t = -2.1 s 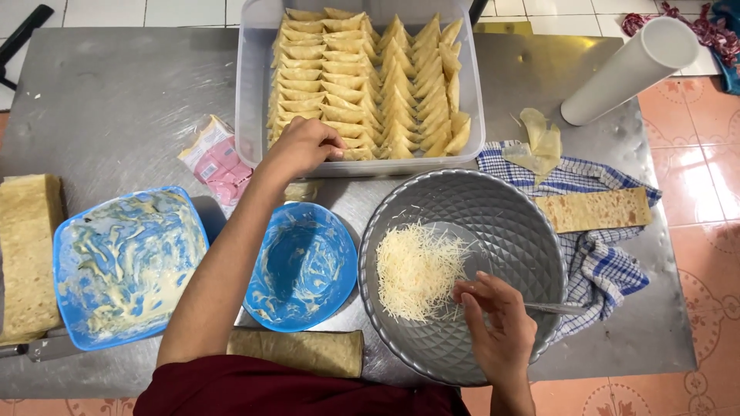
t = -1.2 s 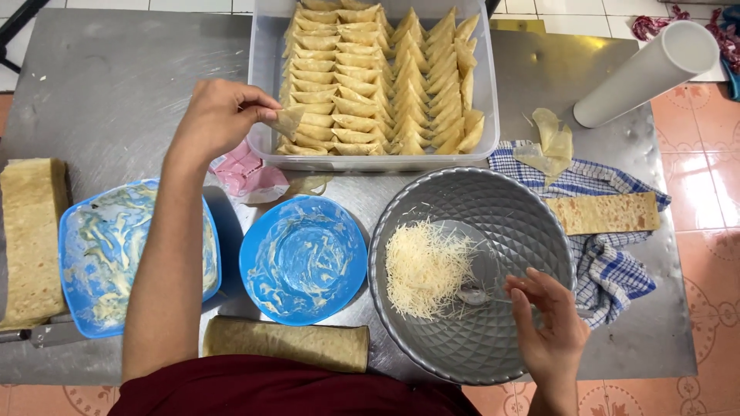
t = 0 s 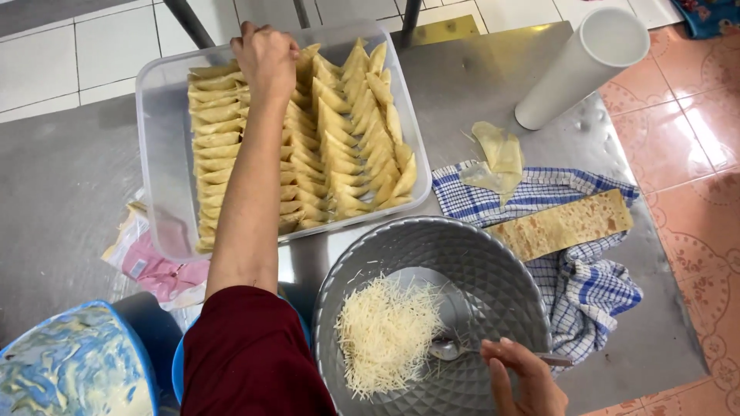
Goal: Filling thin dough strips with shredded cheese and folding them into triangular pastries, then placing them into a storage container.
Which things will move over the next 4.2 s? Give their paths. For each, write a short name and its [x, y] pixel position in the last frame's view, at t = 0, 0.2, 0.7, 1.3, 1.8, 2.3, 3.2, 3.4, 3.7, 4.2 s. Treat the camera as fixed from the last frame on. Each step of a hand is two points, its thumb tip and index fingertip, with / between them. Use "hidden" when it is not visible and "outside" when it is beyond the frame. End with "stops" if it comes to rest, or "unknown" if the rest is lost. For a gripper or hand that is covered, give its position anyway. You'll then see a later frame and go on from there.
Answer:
left hand: [294, 54]/[297, 53] [297, 54]/[295, 52] [299, 47]/[281, 58] outside outside outside outside outside outside outside
right hand: [494, 361]/[502, 340] [491, 363]/[497, 341] [517, 393]/[526, 367] outside outside outside outside outside outside outside

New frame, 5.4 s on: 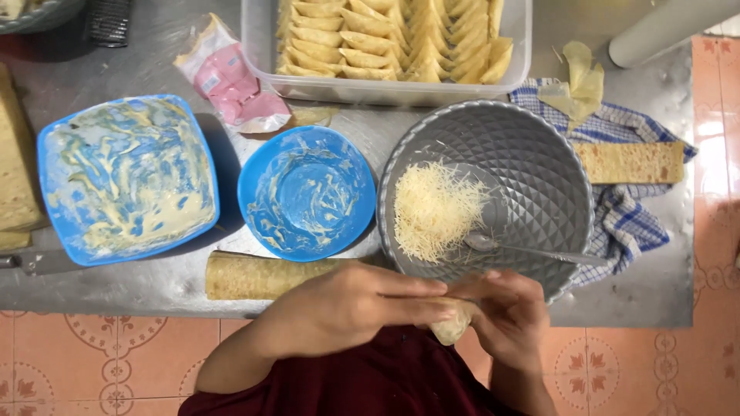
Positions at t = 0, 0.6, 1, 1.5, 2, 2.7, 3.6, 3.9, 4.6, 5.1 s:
thin dough strip wrapper: [451, 321] [416, 239] [443, 215] [421, 230] [395, 224] [405, 217] [448, 205] [463, 228] [517, 215] [515, 204]
metal spoon: [535, 251] [533, 254] [540, 241] [504, 249] [468, 257] [486, 247] [493, 244] [537, 246] stops
left hand: [413, 323]/[453, 310] [423, 283]/[405, 256] [454, 267]/[447, 222] [429, 270]/[416, 233] [418, 260]/[403, 216] [406, 237]/[402, 211] [436, 247]/[442, 201] [470, 273]/[460, 221] [510, 232]/[528, 214] [501, 232]/[493, 206]
right hand: [470, 306]/[482, 281] [495, 268]/[491, 233] [520, 234]/[510, 214] [480, 227]/[460, 216] [466, 257]/[458, 236] [498, 248]/[492, 225] [520, 250]/[512, 243] [478, 257]/[470, 229] [517, 239]/[500, 217] [524, 218]/[523, 201]

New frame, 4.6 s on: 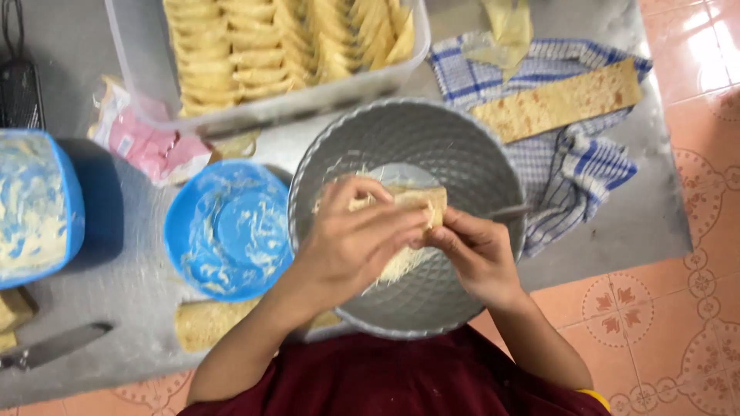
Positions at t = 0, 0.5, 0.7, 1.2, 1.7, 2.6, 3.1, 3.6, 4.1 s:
thin dough strip wrapper: [422, 208] [428, 193] [409, 205] [380, 209] [392, 207] [410, 234] [431, 214] [435, 197] [284, 242]
left hand: [413, 231]/[421, 210] [405, 233]/[400, 204] [406, 222]/[410, 207] [387, 241]/[390, 236] [387, 234]/[384, 233] [397, 288]/[371, 223] [373, 221]/[386, 202] [374, 225]/[374, 210] [303, 255]/[307, 235]
right hand: [433, 231]/[416, 210] [439, 205]/[437, 187] [419, 218]/[424, 190] [434, 237]/[441, 164] [413, 236]/[442, 181] [416, 237]/[448, 184] [434, 223]/[474, 173] [443, 203]/[443, 188] [316, 244]/[278, 225]

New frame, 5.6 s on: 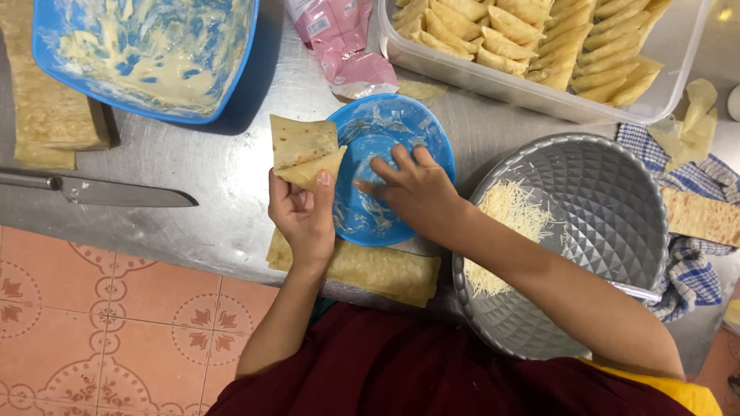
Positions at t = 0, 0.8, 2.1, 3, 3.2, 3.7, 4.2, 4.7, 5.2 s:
thin dough strip wrapper: [306, 154] [357, 188] [324, 156] [419, 240] [423, 244] [421, 236] [456, 250] [497, 290] [470, 278]
left hand: [325, 169]/[306, 153] [360, 218]/[358, 185] [349, 179]/[323, 151] [425, 272]/[424, 246] [430, 280]/[431, 252] [429, 273]/[425, 235] [467, 286]/[461, 226] [492, 322]/[498, 270] [486, 298]/[471, 229]
right hand: [381, 187]/[366, 185] [440, 193]/[388, 182] [412, 201]/[413, 226] [429, 220]/[410, 225] [477, 213]/[444, 208] [526, 252]/[495, 238] [502, 284]/[553, 236] [504, 277]/[555, 224] [494, 289]/[523, 265]

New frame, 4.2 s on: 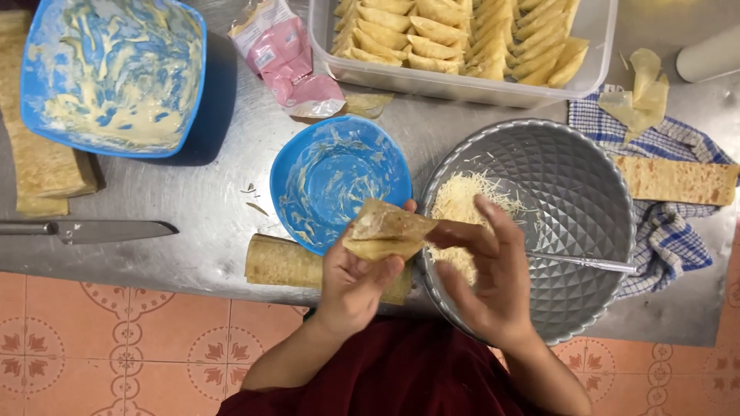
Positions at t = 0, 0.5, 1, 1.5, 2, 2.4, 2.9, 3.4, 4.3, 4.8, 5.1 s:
thin dough strip wrapper: [387, 231] [428, 262] [399, 253] [404, 267] [412, 260] [422, 256] [419, 257] [427, 266] [234, 203] [260, 178] [261, 177]
left hand: [400, 262]/[392, 209] [430, 294]/[423, 243] [419, 272]/[384, 205] [417, 284]/[414, 272] [425, 278]/[433, 277] [430, 259]/[429, 258] [425, 250]/[415, 227] [415, 252]/[415, 234] [252, 212]/[217, 194] [268, 183]/[237, 177] [271, 183]/[242, 174]
right hand: [437, 258]/[469, 205] [436, 251]/[470, 193] [430, 264]/[450, 236] [444, 265]/[428, 196] [447, 281]/[435, 210] [453, 265]/[468, 231] [460, 263]/[483, 235] [479, 259]/[493, 227] [372, 196]/[334, 195] [342, 221]/[307, 220] [355, 211]/[331, 223]

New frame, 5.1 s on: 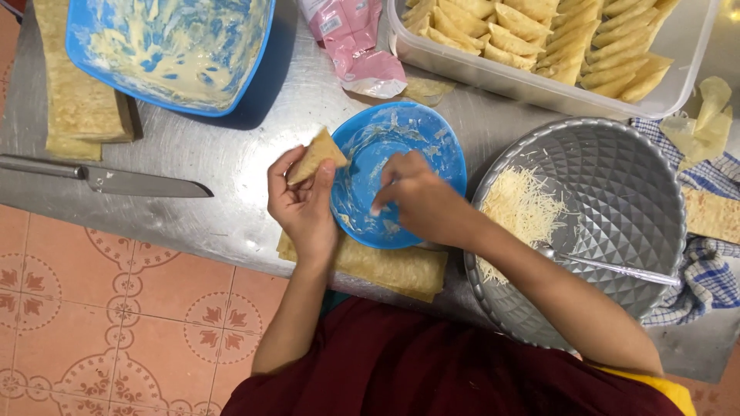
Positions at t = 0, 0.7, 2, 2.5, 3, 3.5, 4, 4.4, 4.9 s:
thin dough strip wrapper: [318, 157] [413, 233] [427, 256] [429, 258] [432, 262] [442, 259] [443, 254] [474, 268] outside
left hand: [327, 165]/[298, 151] [401, 241]/[407, 243] [423, 273]/[405, 237] [423, 278]/[409, 219] [423, 275]/[418, 234] [439, 275]/[435, 240] [448, 267]/[432, 237] [471, 279]/[477, 231] outside
right hand: [401, 205]/[376, 214] [482, 202]/[427, 229] [492, 231]/[424, 259] [481, 226]/[418, 256] [530, 226]/[500, 243] [478, 269]/[480, 238] [478, 279]/[513, 267] [515, 286]/[541, 276] outside

